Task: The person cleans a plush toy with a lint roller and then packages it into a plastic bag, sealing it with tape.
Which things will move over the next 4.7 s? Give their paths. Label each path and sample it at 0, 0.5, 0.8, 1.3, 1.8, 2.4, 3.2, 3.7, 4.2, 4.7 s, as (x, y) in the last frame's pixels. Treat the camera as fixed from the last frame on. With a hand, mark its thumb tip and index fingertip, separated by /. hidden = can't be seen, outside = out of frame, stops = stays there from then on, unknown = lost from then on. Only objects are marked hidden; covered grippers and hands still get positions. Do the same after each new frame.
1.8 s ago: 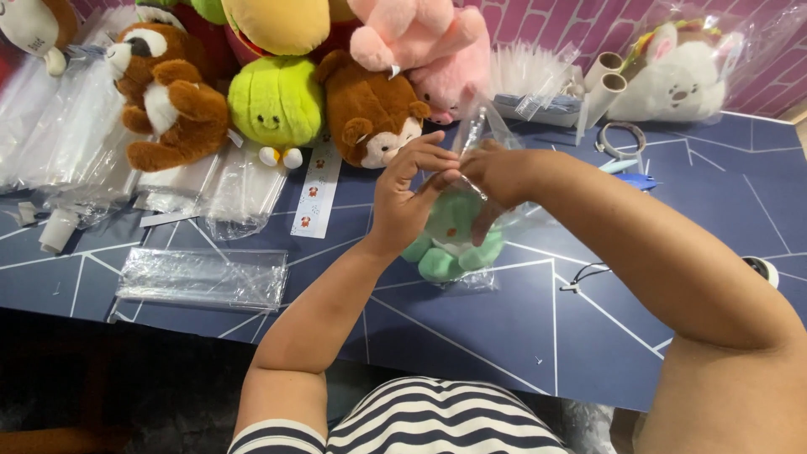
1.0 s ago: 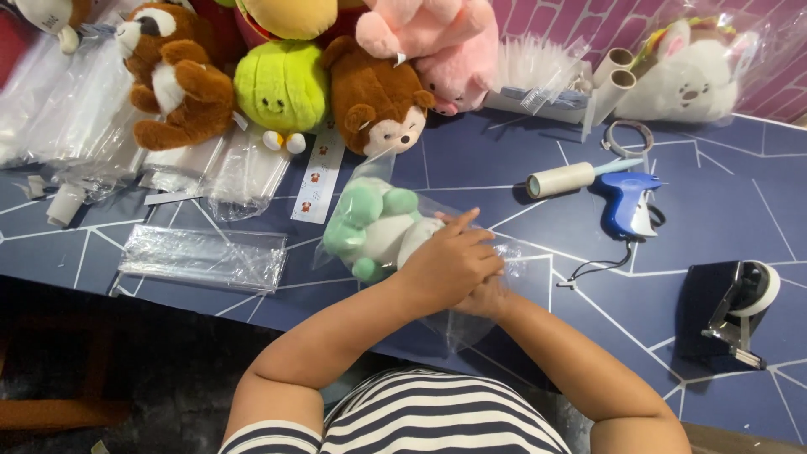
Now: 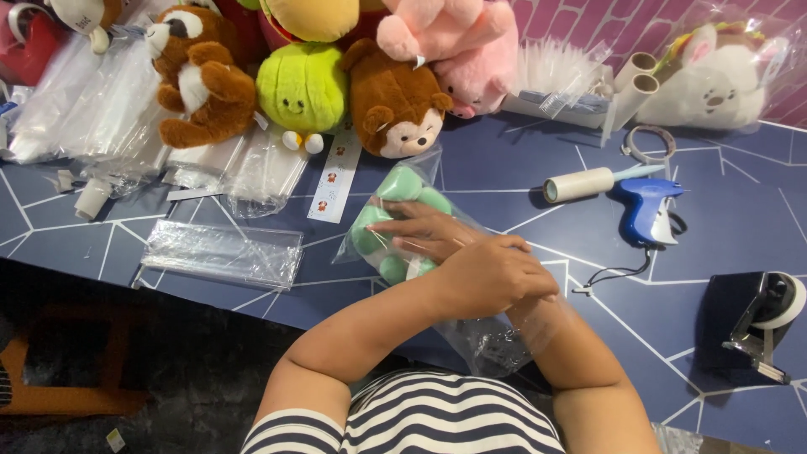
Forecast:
mint green dinosaur plush toy: (406, 240) (413, 229) (418, 241) (420, 236) (419, 236) (434, 241) (430, 246) (428, 241) (428, 212) (423, 207)
clear plastic bag: (435, 265) (449, 261) (443, 262) (440, 259) (436, 252) (449, 251) (433, 230) (429, 225) (434, 202) (426, 198)
left hand: (539, 284)/(544, 289) (521, 296)/(525, 239) (477, 238)/(472, 229) (485, 244)/(481, 232) (492, 235)/(487, 234) (399, 183)/(401, 144) (371, 269)/(369, 255) (385, 157)/(415, 137) (398, 140)/(396, 141) (389, 127)/(386, 122)
right hand: (389, 241)/(361, 226) (403, 222)/(395, 206) (428, 210)/(424, 220) (436, 238)/(440, 201) (420, 233)/(406, 202) (419, 226)/(390, 213) (450, 200)/(428, 202) (469, 260)/(464, 237) (525, 233)/(555, 223) (512, 187)/(533, 181)

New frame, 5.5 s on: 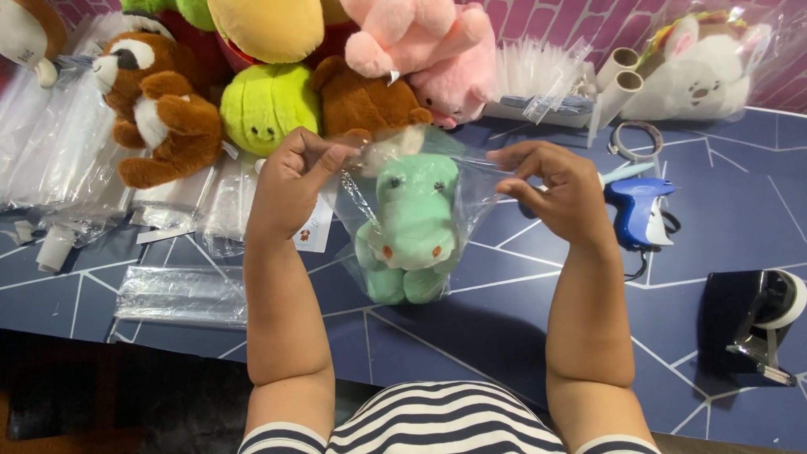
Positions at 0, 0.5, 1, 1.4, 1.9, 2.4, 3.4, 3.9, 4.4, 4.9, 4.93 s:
mint green dinosaur plush toy: (411, 230) (429, 218) (443, 227) (446, 229) (450, 236) (449, 243) (451, 246) (453, 248) (450, 251) (457, 253) (457, 253)
clear plastic bag: (414, 214) (428, 209) (442, 217) (449, 222) (453, 228) (449, 236) (452, 239) (455, 238) (453, 241) stops
left hand: (338, 145)/(337, 149) (347, 157)/(358, 157) (337, 177)/(366, 169) (404, 179)/(406, 174) (420, 183)/(409, 185) (420, 185)/(407, 186) (406, 194)/(401, 199) (407, 194)/(393, 203) (403, 193)/(387, 201) (410, 198)/(392, 210) (410, 198)/(394, 209)
right hand: (493, 183)/(512, 187) (505, 151)/(530, 161) (530, 153)/(552, 137) (535, 159)/(545, 145) (547, 174)/(535, 156) (490, 175)/(508, 182) (509, 206)/(520, 200) (544, 197)/(590, 212) (560, 233)/(575, 224) (545, 244)/(562, 222) (542, 244)/(562, 224)

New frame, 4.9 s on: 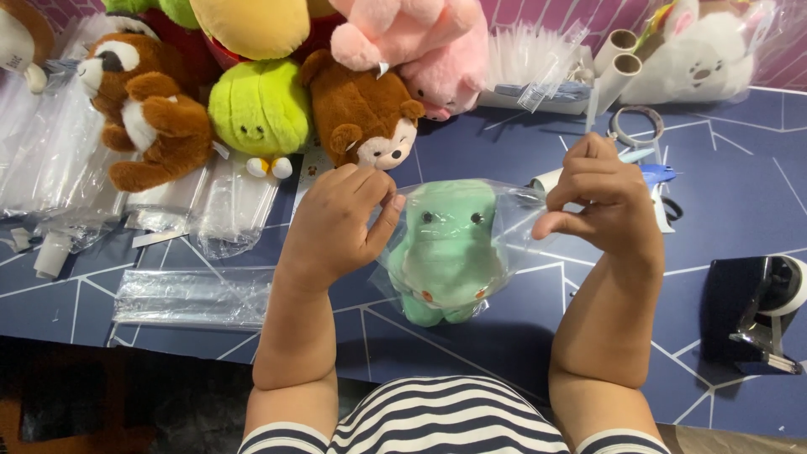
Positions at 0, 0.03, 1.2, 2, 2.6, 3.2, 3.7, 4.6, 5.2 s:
left hand: (397, 196)/(379, 209) (397, 197)/(383, 208) (393, 191)/(387, 202) (401, 202)/(406, 199) (402, 217)/(410, 194) (410, 218)/(406, 202) (411, 210)/(400, 211) (404, 196)/(397, 204) (400, 191)/(397, 198)
right hand: (537, 239)/(555, 216) (534, 239)/(555, 218) (520, 207)/(546, 198) (540, 182)/(542, 186) (543, 170)/(527, 173) (539, 172)/(526, 191) (537, 176)/(524, 195) (494, 215)/(504, 181) (487, 192)/(490, 172)

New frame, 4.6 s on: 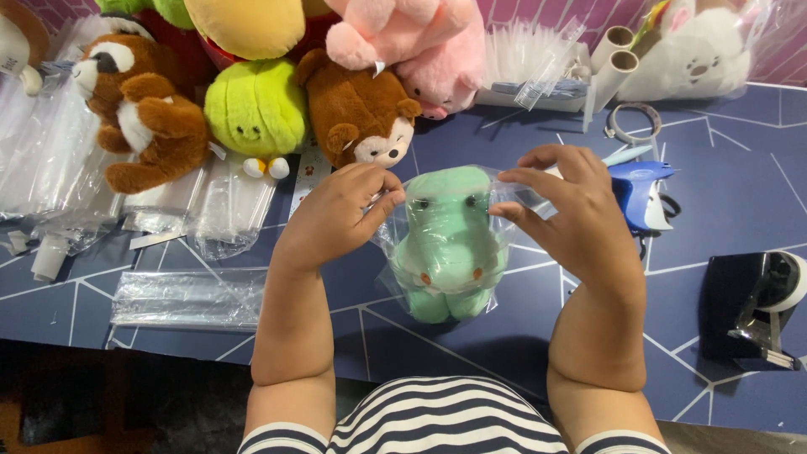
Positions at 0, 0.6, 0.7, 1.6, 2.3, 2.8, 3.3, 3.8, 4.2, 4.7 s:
left hand: (401, 194)/(395, 202) (398, 188)/(395, 196) (397, 188)/(395, 196) (396, 188)/(387, 194) (380, 180)/(372, 184) (383, 174)/(358, 167) (314, 154)/(317, 130) (496, 262)/(468, 195) stops
right hand: (492, 212)/(502, 178) (485, 189)/(488, 169) (491, 194)/(493, 173) (487, 189)/(497, 194) (498, 186)/(490, 185) (487, 191)/(477, 190) (493, 198)/(476, 192) (509, 193)/(498, 178) (545, 193)/(533, 171) (556, 173)/(544, 176)

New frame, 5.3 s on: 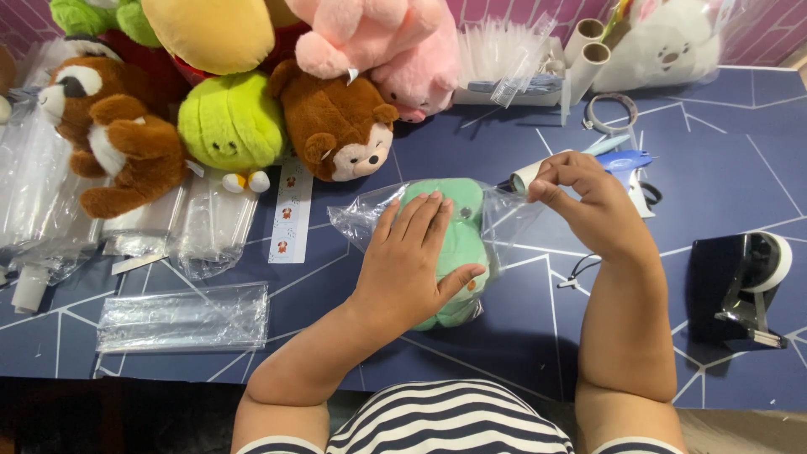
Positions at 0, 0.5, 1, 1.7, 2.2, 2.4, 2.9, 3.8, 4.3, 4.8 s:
left hand: (484, 269)/(447, 203) (487, 269)/(448, 202) (490, 276)/(452, 206) (485, 277)/(450, 209) (483, 280)/(448, 212) (481, 278)/(447, 210) (473, 278)/(446, 208) (478, 275)/(448, 204) (479, 280)/(451, 205) (482, 285)/(475, 223)
right hand: (529, 184)/(529, 200) (440, 155)/(444, 149) (340, 221)/(348, 219) (462, 147)/(459, 149) (535, 204)/(526, 195) (545, 201)/(528, 191) (791, 312)/(772, 332) (792, 374)/(778, 384) (759, 346)/(750, 363) (683, 271)/(712, 267)

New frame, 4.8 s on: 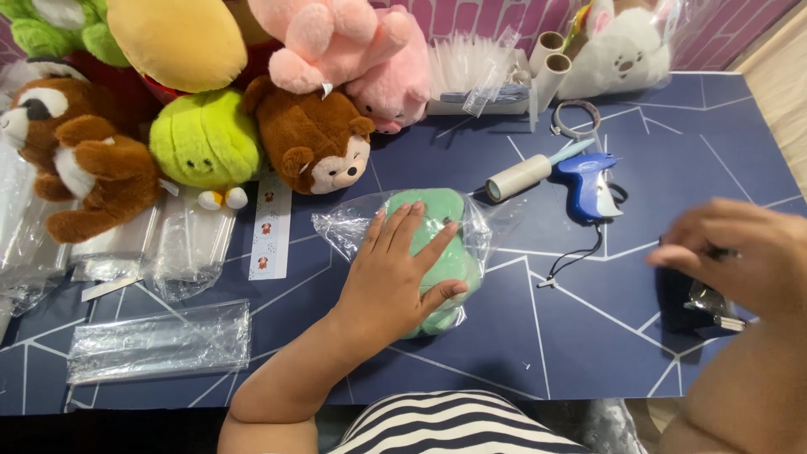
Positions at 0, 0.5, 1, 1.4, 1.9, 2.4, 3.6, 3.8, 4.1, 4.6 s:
mint green dinosaur plush toy: (426, 261) (430, 256) (428, 256) (421, 257) (416, 260) (413, 260) (407, 257) (409, 261) (393, 248) (372, 233)
clear plastic bag: (422, 252) (426, 248) (426, 248) (418, 249) (414, 251) (412, 252) (404, 249) (407, 253) (390, 238) (366, 223)
left hand: (463, 286)/(454, 226) (472, 286)/(454, 226) (472, 285)/(454, 226) (459, 282)/(452, 214) (307, 195)/(296, 216) (313, 198)/(312, 231) (345, 248)/(368, 218) (373, 307)/(362, 233) (357, 255)/(360, 235) (356, 266)/(351, 240)
right hand: (649, 263)/(675, 258) (423, 233)/(455, 206) (421, 230)/(449, 207) (415, 196)/(446, 183) (521, 170)/(501, 164) (505, 178)/(509, 170) (460, 245)/(443, 223) (459, 276)/(443, 245) (439, 274)/(440, 228) (426, 294)/(440, 248)

